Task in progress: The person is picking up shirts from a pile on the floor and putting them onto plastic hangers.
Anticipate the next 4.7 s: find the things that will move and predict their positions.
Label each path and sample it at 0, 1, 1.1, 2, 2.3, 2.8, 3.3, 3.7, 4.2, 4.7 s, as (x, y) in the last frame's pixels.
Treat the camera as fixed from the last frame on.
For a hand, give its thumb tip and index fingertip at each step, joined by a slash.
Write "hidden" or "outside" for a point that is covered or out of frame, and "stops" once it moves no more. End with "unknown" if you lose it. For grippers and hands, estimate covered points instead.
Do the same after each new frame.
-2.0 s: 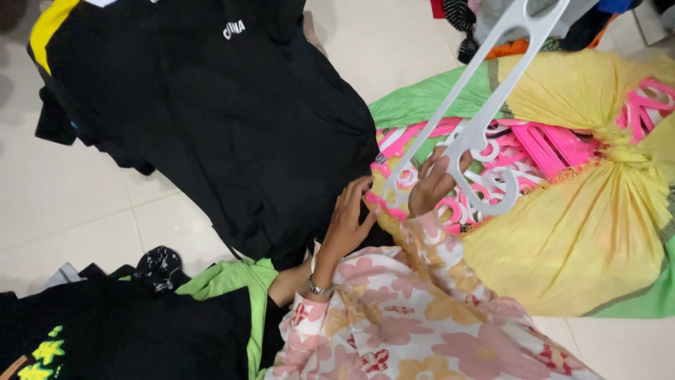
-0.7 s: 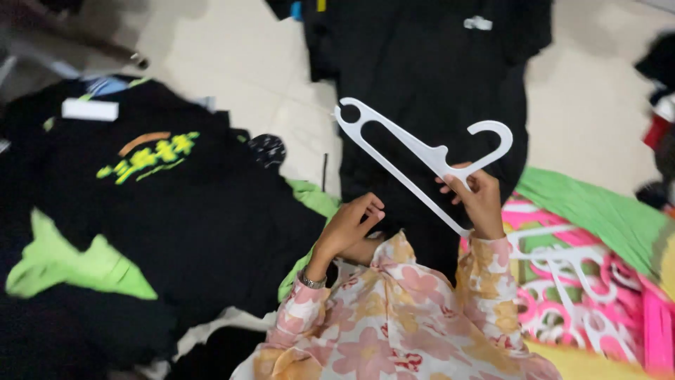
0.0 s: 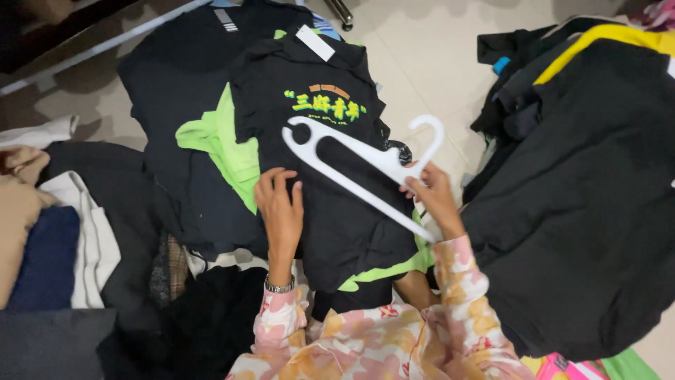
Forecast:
white plastic hanger: (385, 171) (391, 171) (395, 177) (344, 160) (350, 163) (357, 157) (348, 101) (337, 90) (266, 127) (248, 117)
black T-shirt with green lettering: (329, 158) (321, 163) (319, 175) (326, 209) (326, 207) (329, 221) (332, 223) (325, 224) (318, 229) (319, 227)
left hand: (298, 183)/(296, 175) (272, 204)/(257, 202) (267, 226)/(249, 220) (286, 115)/(264, 86) (240, 131)/(239, 136) (239, 139)/(234, 132) (232, 156)/(239, 164) (232, 159)/(226, 126) (248, 149)/(239, 121) (236, 129)/(224, 133)
right hand: (407, 179)/(408, 168) (396, 191)/(410, 183) (405, 200)/(417, 192) (352, 176)/(361, 152) (370, 182)/(376, 174) (393, 155)/(384, 149) (371, 85)/(367, 94) (360, 72)/(352, 74) (272, 116)/(269, 119) (302, 129)/(317, 118)

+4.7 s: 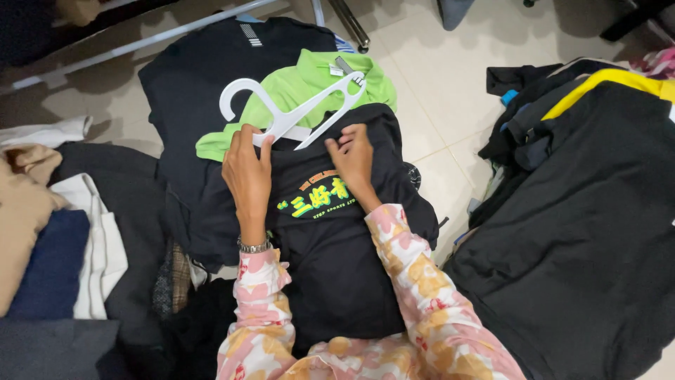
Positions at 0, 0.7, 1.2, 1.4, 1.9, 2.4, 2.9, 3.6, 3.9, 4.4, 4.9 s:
white plastic hanger: (285, 127) (287, 137) (308, 115) (322, 100) (323, 94) (319, 103) (329, 85) (441, 127) (540, 179) outside outside
black T-shirt with green lettering: (335, 241) (341, 233) (346, 230) (347, 227) (340, 214) (341, 210) (348, 209) (400, 254) (467, 276) outside (664, 279)
left hand: (272, 137)/(260, 140) (285, 146)/(269, 146) (309, 122)/(293, 119) (321, 104)/(306, 100) (240, 103)/(233, 124) (307, 108)/(295, 90) (310, 93)/(296, 82) (400, 144)/(381, 129) (523, 178)/(514, 158) outside outside
right hand: (330, 143)/(345, 133) (376, 106)/(378, 110) (371, 96)/(380, 98) (358, 93)/(367, 78) (345, 87)/(338, 80) (350, 87)/(342, 80) (389, 83)/(387, 72) (531, 164)/(553, 155) (646, 251)/outside outside outside

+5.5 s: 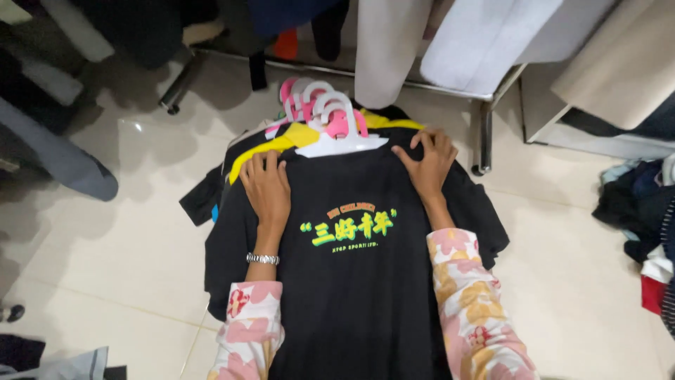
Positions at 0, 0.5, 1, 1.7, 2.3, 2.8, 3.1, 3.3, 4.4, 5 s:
white plastic hanger: (344, 145) (330, 138) stops
black T-shirt with green lettering: (353, 280) (346, 282) (344, 299) (338, 289) (350, 295) (350, 286) stops
left hand: (283, 161)/(280, 155) (301, 220)/(282, 191) (306, 364)/(263, 343) outside outside outside/(334, 365) outside/(372, 355) outside/(367, 350) outside outside
right hand: (392, 146)/(414, 148) (402, 208)/(408, 184) (382, 349)/(390, 322) (386, 351)/(391, 343) (467, 365)/(478, 360) (407, 377)/(418, 343) (382, 374)/(382, 345) outside/(387, 354) outside outside

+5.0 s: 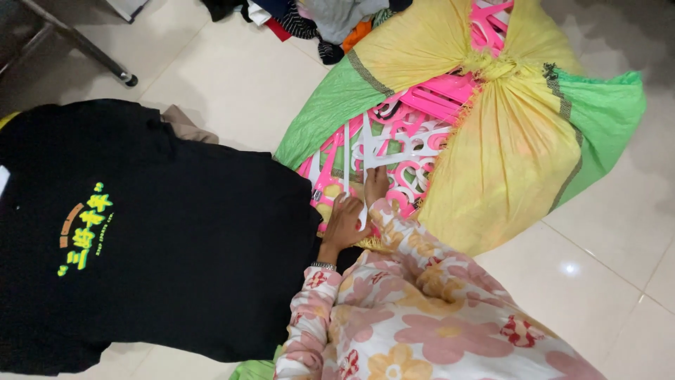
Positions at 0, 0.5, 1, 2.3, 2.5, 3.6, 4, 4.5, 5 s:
white plastic hanger: (371, 158) (376, 160) (271, 185) outside outside outside outside outside outside
lime green polo shirt: (258, 370) (258, 370) (258, 370) outside outside outside outside outside outside
left hand: (370, 225)/(363, 213) (369, 237)/(359, 222) (263, 278)/(248, 261) outside outside outside outside outside outside
right hand: (369, 167)/(371, 164) (379, 174)/(372, 179) (290, 187)/(283, 190) outside outside outside outside outside outside

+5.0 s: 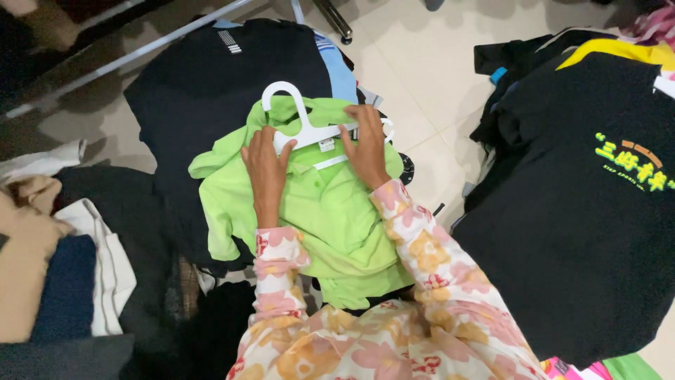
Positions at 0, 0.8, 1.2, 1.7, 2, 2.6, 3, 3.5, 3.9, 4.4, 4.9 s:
white plastic hanger: (308, 135) (297, 131) (290, 128) (317, 127) (326, 117) (329, 114) (292, 103) (266, 121) stops
lime green polo shirt: (322, 206) (329, 206) (325, 208) (326, 209) (325, 208) (319, 204) (295, 212) (268, 217) (278, 211) (283, 205) (286, 208)
left hand: (300, 143)/(279, 135) (281, 132)/(265, 136) (276, 131)/(259, 134) (306, 129)/(290, 130) (315, 118)/(300, 115) (253, 121)/(251, 135) (182, 133)/(181, 143) (201, 152)/(192, 129) (252, 159)/(238, 140) (277, 173)/(263, 169) (278, 165)/(274, 166)
right hand: (341, 126)/(342, 112) (390, 122)/(394, 120) (392, 108)/(392, 105) (365, 100)/(372, 99) (346, 132)/(335, 108) (328, 108)/(345, 112) (295, 93)/(315, 95) (286, 126)/(290, 95) (301, 131)/(294, 113) (287, 164)/(295, 146) (284, 161)/(295, 160)

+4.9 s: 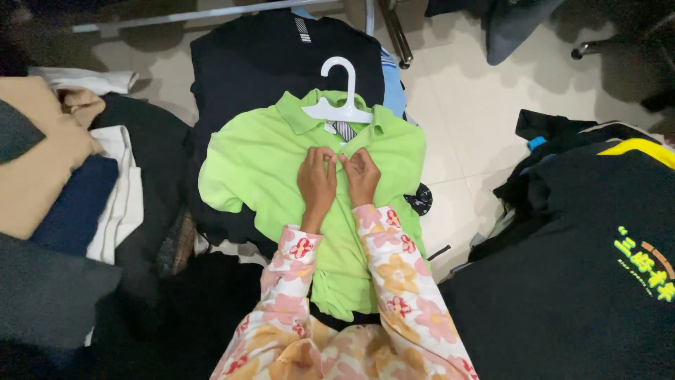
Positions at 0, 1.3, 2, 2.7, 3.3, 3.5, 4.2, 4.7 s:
left hand: (337, 158)/(333, 157) (329, 160)/(324, 156) (328, 163)/(322, 160) (320, 134)/(311, 132) (319, 121)/(315, 122) (321, 122)/(318, 123) (339, 136)/(337, 138) (337, 135)/(333, 140)
right hand: (340, 156)/(350, 159) (328, 160)/(331, 158) (345, 139)/(352, 145) (348, 131)/(354, 125) (362, 133)/(359, 131) (358, 134)/(363, 133) (343, 138)/(347, 135) (340, 139)/(343, 141)

